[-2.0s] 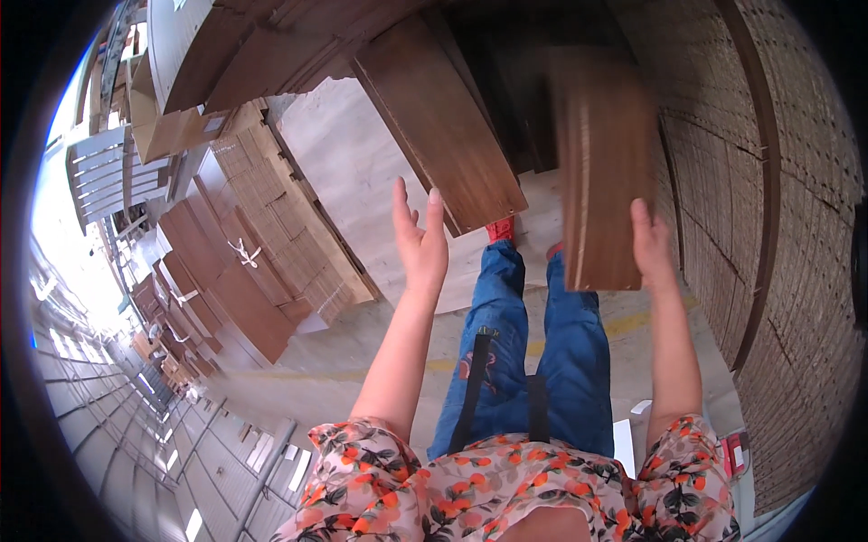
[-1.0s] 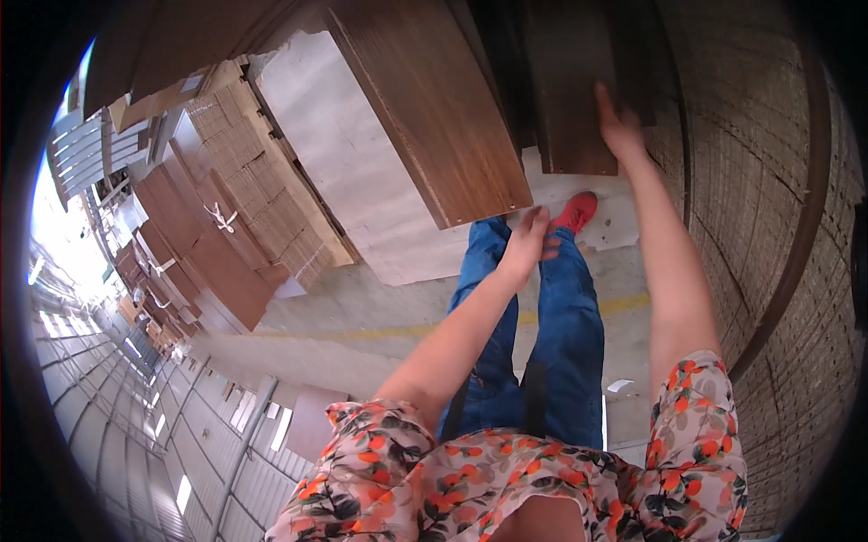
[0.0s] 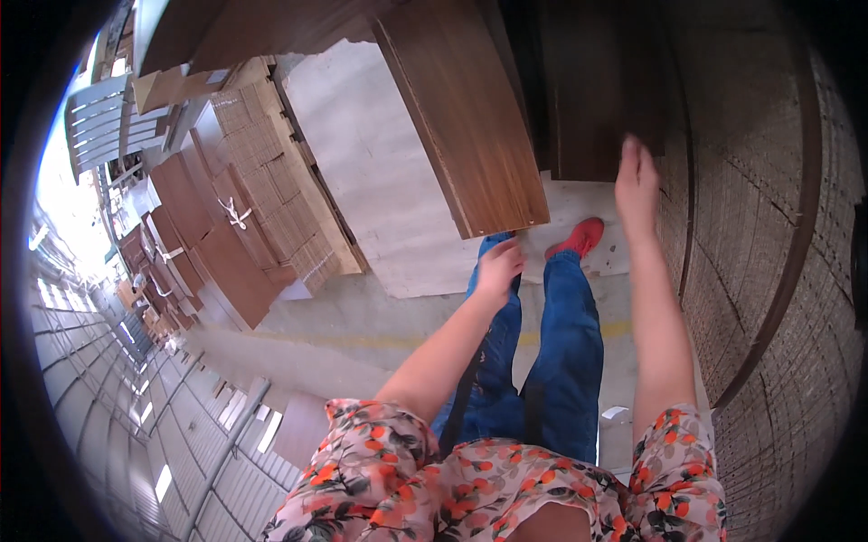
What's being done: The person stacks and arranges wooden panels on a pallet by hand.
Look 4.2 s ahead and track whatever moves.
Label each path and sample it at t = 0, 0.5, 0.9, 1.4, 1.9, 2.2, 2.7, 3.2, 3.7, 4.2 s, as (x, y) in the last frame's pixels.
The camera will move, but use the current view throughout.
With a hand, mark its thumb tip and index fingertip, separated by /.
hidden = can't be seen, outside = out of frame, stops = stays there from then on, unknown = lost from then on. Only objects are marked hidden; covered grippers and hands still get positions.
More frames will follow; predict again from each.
brown wooden panel: (461, 115) (474, 113) (479, 117) (591, 143) (624, 87) (641, 83) hidden hidden hidden hidden
left hand: (516, 246)/(518, 240) (466, 192)/(438, 167) (468, 169)/(438, 149) (478, 300)/(479, 292) (494, 360)/(483, 344) (487, 360)/(475, 339) (486, 353)/(476, 336) (501, 351)/(490, 337) (500, 351)/(491, 337) unknown
right hand: (627, 142)/(623, 136) (527, 193)/(551, 159) (537, 177)/(551, 155) (676, 207)/(659, 197) (662, 144)/(658, 145) (653, 159)/(664, 152) (512, 180)/(521, 176) (518, 140)/(525, 147) (512, 143)/(523, 150) (508, 143)/(523, 147)

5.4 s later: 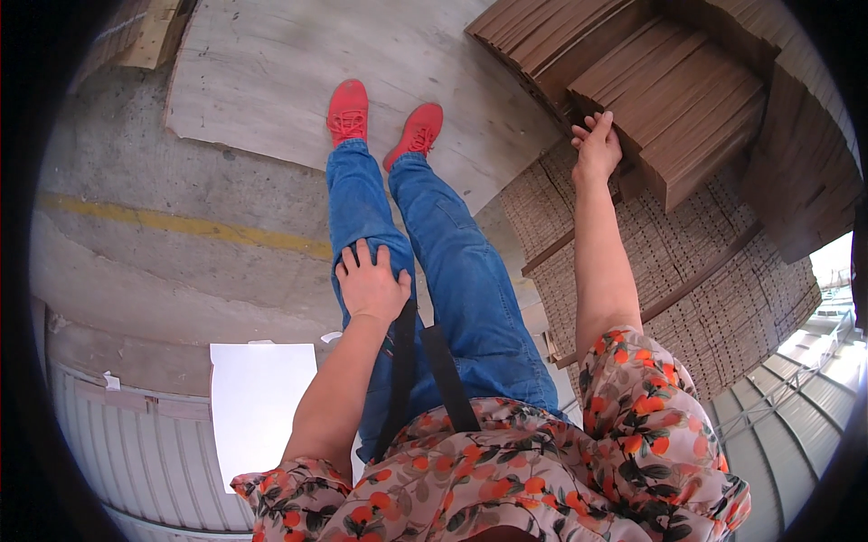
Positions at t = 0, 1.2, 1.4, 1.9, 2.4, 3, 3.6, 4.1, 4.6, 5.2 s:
brown wooden panel: (715, 152) (715, 152) (715, 152) (715, 152) (715, 152) (721, 152) (697, 212) (682, 163) (663, 150) (678, 154)
right hand: (608, 115)/(591, 115) (624, 126)/(602, 125) (627, 131)/(604, 128) (639, 146)/(613, 140) (644, 159)/(619, 152) (672, 182)/(695, 205) (627, 224)/(665, 221) (618, 162)/(651, 172) (655, 168)/(636, 170) (660, 168)/(625, 151)

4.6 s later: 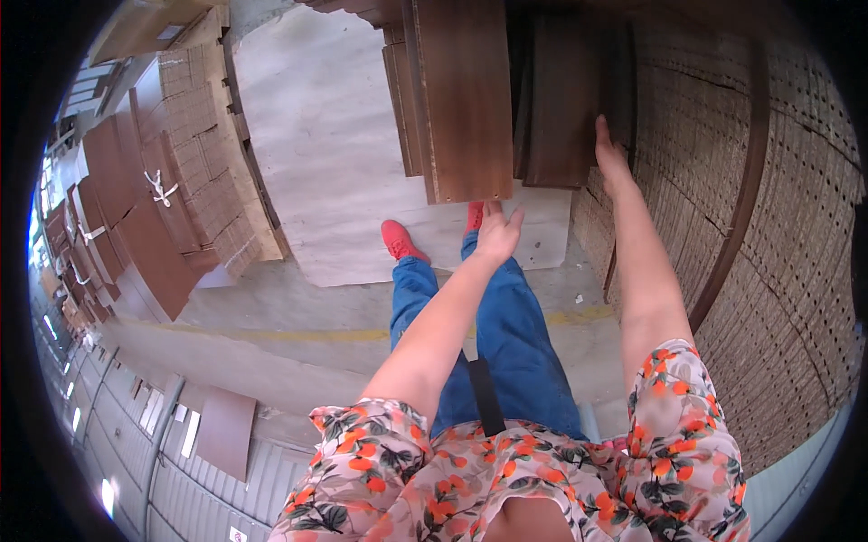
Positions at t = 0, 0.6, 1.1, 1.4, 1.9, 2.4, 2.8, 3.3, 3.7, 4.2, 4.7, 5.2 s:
brown wooden panel: (563, 103) (558, 97) (547, 89) (555, 94) (555, 94) (555, 94) hidden hidden hidden hidden hidden hidden
left hand: (520, 209)/(494, 193) (534, 163)/(504, 152) (538, 150)/(506, 136) (526, 209)/(503, 199) (342, 344)/(333, 337) (306, 369)/(313, 366) (306, 348)/(313, 335) (275, 334)/(282, 318) (218, 332)/(220, 321) (246, 327)/(247, 319) (290, 344)/(290, 324) (306, 362)/(304, 346)
right hand: (597, 119)/(613, 130) (594, 117)/(573, 128) (595, 57)/(578, 66) (605, 127)/(585, 133) (538, 334)/(550, 333) (416, 290)/(433, 272) (426, 225)/(445, 210) (405, 159)/(418, 147) (380, 163)/(396, 145) (309, 213)/(324, 176) (466, 222)/(478, 203) (335, 268)/(353, 244)

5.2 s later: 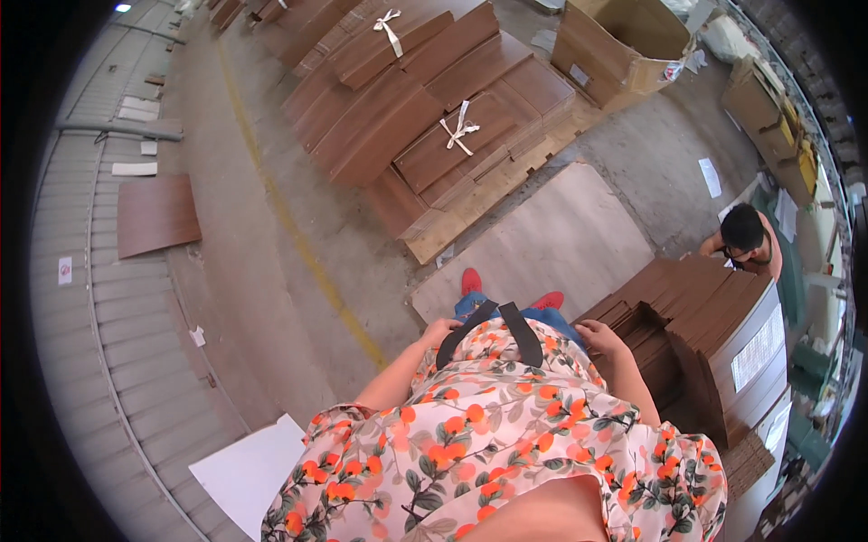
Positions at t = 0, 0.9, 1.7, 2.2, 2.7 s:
left hand: (461, 334)/(461, 325) (442, 317)/(436, 317) (439, 336)/(434, 341) (542, 257)/(529, 261) (569, 187)/(553, 198)
right hand: (578, 329)/(579, 329) (596, 307)/(595, 300) (588, 324)/(593, 315) (660, 297)/(659, 297) (684, 239)/(682, 241)

